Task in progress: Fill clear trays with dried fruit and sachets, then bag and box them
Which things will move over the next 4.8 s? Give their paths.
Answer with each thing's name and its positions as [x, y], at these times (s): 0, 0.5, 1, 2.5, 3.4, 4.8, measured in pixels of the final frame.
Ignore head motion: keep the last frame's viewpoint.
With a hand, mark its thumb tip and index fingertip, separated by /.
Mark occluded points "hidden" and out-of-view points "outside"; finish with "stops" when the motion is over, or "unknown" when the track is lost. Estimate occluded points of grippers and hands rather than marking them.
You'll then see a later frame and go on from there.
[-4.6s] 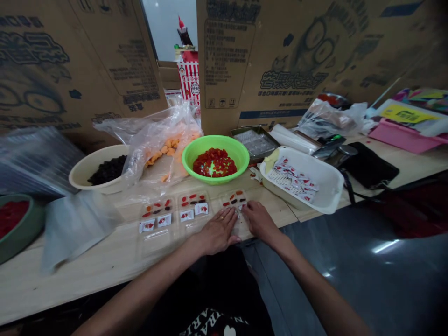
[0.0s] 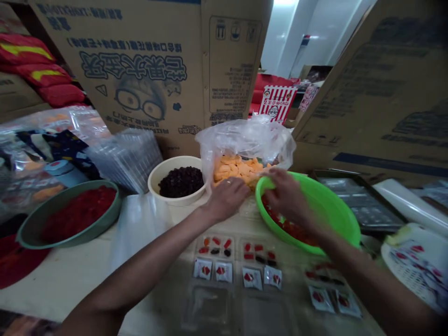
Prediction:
orange dried mango slices: hidden hidden hidden [224, 294] [212, 287] [212, 286]
left hand: [239, 189]/[244, 180] [228, 191]/[227, 189] [222, 195]/[222, 185] [196, 299]/[198, 283] [189, 293]/[204, 276] [227, 244]/[227, 230]
right hand: [270, 186]/[263, 172] [280, 226]/[266, 210] [240, 188]/[246, 181] [227, 301]/[215, 293] [236, 286]/[215, 269] [284, 227]/[277, 219]

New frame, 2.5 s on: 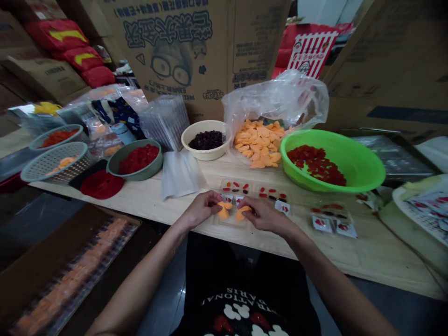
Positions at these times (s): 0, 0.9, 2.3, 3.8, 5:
orange dried mango slices: [242, 213] [234, 209] stops
orange dried mango slices: hidden hidden [246, 171] [268, 225] [267, 222]
orange dried mango slices: hidden hidden [293, 150] [276, 224] [278, 225]
left hand: [223, 208]/[224, 201] [218, 206]/[228, 199] [247, 173]/[247, 167] [264, 226]/[270, 230] [263, 226]/[269, 228]
right hand: [245, 213]/[236, 209] [251, 207]/[236, 197] [295, 156]/[290, 154] [284, 229]/[282, 229] [292, 235]/[281, 231]

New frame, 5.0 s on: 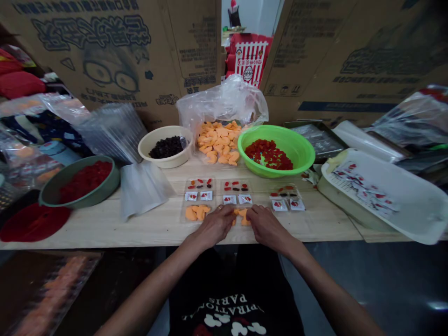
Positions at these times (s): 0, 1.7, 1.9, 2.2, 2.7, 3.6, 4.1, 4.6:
orange dried mango slices: hidden hidden hidden hidden [207, 149] [215, 146] [292, 226] [289, 221]
orange dried mango slices: hidden hidden hidden hidden hidden [260, 139] [317, 213] [303, 222]
left hand: [232, 221]/[238, 221] [231, 210]/[235, 204] [223, 180]/[224, 184] [217, 156]/[215, 151] [208, 146]/[208, 142] [220, 147]/[220, 140] [286, 222]/[297, 226] [278, 236]/[295, 232]
right hand: [257, 222]/[248, 221] [255, 214]/[238, 204] [248, 191]/[238, 192] [231, 160]/[227, 152] [227, 167]/[224, 159] [263, 136]/[257, 134] [317, 211]/[310, 206] [313, 232]/[305, 225]

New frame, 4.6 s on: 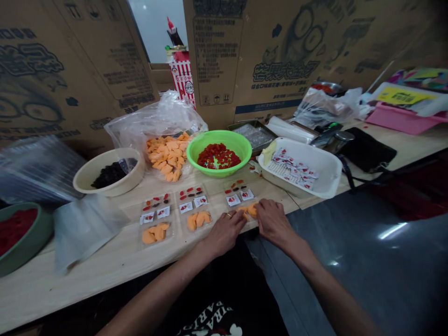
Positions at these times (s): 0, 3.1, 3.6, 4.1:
stack of clear plastic lids: [252, 135] [252, 135] [252, 135] [247, 118]
left hand: [235, 229]/[248, 221] [161, 197]/[166, 197] unknown
right hand: [260, 216]/[255, 211] [325, 123]/[326, 125] unknown

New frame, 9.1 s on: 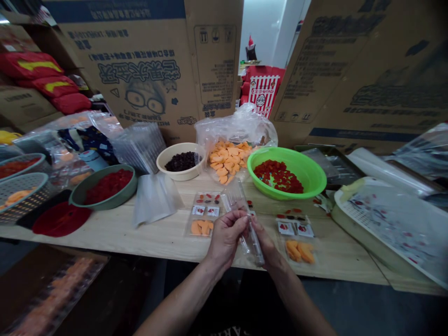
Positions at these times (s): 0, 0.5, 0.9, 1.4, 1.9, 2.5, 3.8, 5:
stack of clear plastic lids: [245, 224] [249, 216] [286, 216] [272, 229] [337, 171] [328, 167] stops
clear plastic lid: [235, 215] [241, 214] [245, 219] [250, 221] stops
clear plastic lid: hidden hidden hidden [268, 213] [265, 194] [295, 228] [296, 233] [296, 233]
left hand: [249, 218]/[248, 219] [243, 212]/[238, 210] [247, 220]/[245, 210] [280, 221]/[274, 219] [269, 206]/[262, 208] [293, 235]/[288, 232] [263, 249]/[255, 219] [227, 219]/[222, 198]

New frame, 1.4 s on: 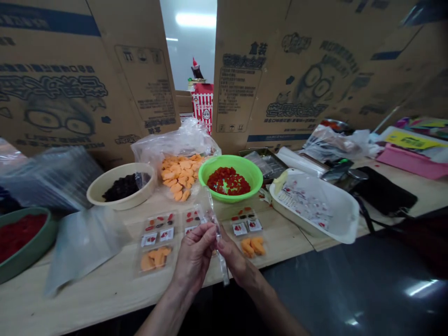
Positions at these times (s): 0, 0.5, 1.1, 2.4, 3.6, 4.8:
stack of clear plastic lids: [218, 238] [265, 170] [263, 166] [263, 166] [263, 166] hidden
clear plastic lid: [211, 224] [208, 205] [245, 227] [246, 231] stops
left hand: [216, 230]/[215, 228] [208, 217]/[206, 220] [241, 235]/[238, 233] [219, 259]/[211, 230] [184, 238]/[176, 217] [100, 245]/[100, 249]
right hand: [218, 242]/[206, 217] [258, 170]/[270, 154] [263, 202]/[258, 191] [243, 231]/[245, 218] [201, 226]/[201, 213] [165, 232]/[160, 221]

